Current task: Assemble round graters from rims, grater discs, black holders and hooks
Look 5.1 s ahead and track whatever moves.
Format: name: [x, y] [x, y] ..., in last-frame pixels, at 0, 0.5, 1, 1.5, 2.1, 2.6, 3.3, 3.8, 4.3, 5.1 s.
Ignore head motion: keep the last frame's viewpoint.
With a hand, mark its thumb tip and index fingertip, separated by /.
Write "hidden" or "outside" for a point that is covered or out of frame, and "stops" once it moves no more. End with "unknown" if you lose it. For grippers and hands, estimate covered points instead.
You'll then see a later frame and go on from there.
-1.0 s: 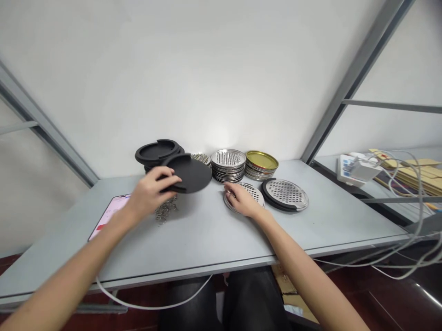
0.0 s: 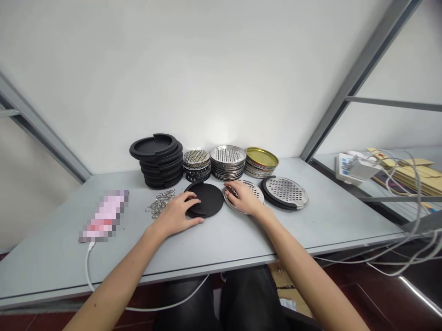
rimmed metal grater disc: [244, 196] [243, 195] [242, 196] [232, 197] [216, 199] [215, 200] [214, 199] [211, 201] stops
left hand: [202, 218]/[202, 203] [202, 220]/[203, 201] [202, 218]/[202, 203] [202, 219]/[202, 202] [202, 221]/[204, 199] [202, 221]/[202, 200] [200, 219]/[197, 187] stops
right hand: [227, 192]/[223, 186] [223, 201]/[220, 192] [238, 212]/[238, 194] [237, 210]/[230, 198] [221, 221]/[213, 211] [222, 198]/[217, 188] [225, 215]/[221, 184] [222, 219]/[217, 186] stops

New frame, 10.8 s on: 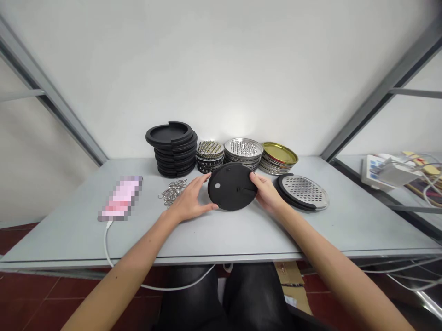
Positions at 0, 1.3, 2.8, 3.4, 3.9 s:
black round plastic holder: [232, 187] [222, 201] [220, 194] stops
left hand: [217, 206]/[212, 173] [219, 225]/[217, 186] [185, 185]/[188, 182] [186, 181]/[188, 178] [194, 176]/[194, 174]
right hand: [249, 173]/[240, 176] [234, 200]/[228, 183] stops

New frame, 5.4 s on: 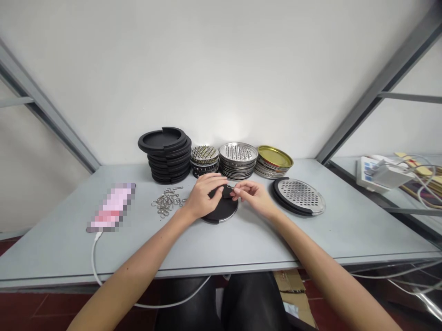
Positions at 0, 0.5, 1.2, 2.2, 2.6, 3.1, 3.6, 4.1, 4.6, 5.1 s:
black round plastic holder: [218, 203] [217, 202] [215, 202] [217, 201] [221, 202] [223, 212] [221, 212] [222, 213] [223, 210] [223, 207]
small metal hook: [230, 188] [235, 185] [228, 195] [237, 182] [234, 184] [224, 190] [216, 184] stops
left hand: [222, 187]/[230, 183] [219, 195]/[220, 186] [226, 198]/[230, 200] [214, 204]/[215, 187] [218, 199]/[215, 190] [215, 197]/[209, 199] [220, 209]/[219, 196] [221, 237]/[217, 198] [225, 234]/[219, 194] [222, 228]/[217, 191]
right hand: [234, 190]/[235, 190] [236, 187]/[235, 184] [230, 198]/[227, 195] [240, 182]/[237, 181] [237, 186]/[231, 184] [230, 193]/[223, 191] [219, 185]/[215, 183] [221, 184]/[217, 184] [224, 187]/[217, 186] [225, 185]/[218, 184]

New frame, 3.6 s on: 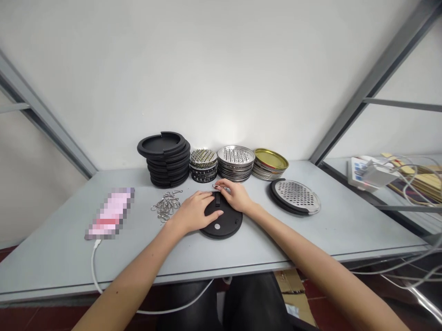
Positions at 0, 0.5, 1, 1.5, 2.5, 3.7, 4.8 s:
left hand: [221, 212]/[219, 200] [222, 240]/[217, 201] [226, 237]/[219, 197] [223, 231]/[217, 194] [223, 230]/[217, 195] [223, 227]/[220, 198] [214, 193]/[213, 188]

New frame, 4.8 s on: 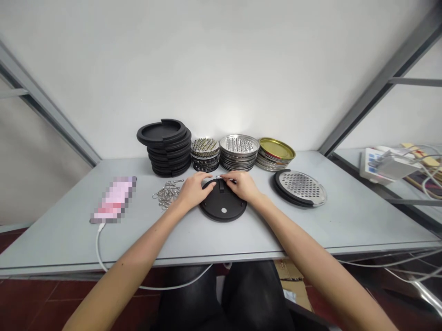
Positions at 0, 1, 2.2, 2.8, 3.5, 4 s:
black round plastic holder: [224, 200] [224, 201] [224, 200] [224, 200] [215, 174] [201, 168]
small metal hook: [218, 177] [219, 177] [228, 166] [237, 168] [241, 163] [236, 166]
left hand: [214, 183]/[214, 177] [221, 183]/[220, 176] [220, 181]/[220, 178] [227, 234]/[237, 199] [209, 179]/[213, 171] [206, 172]/[201, 165]
right hand: [226, 179]/[219, 177] [227, 180]/[219, 178] [231, 168]/[228, 163] [240, 173]/[238, 162] [244, 169]/[245, 155] [241, 172]/[239, 159]

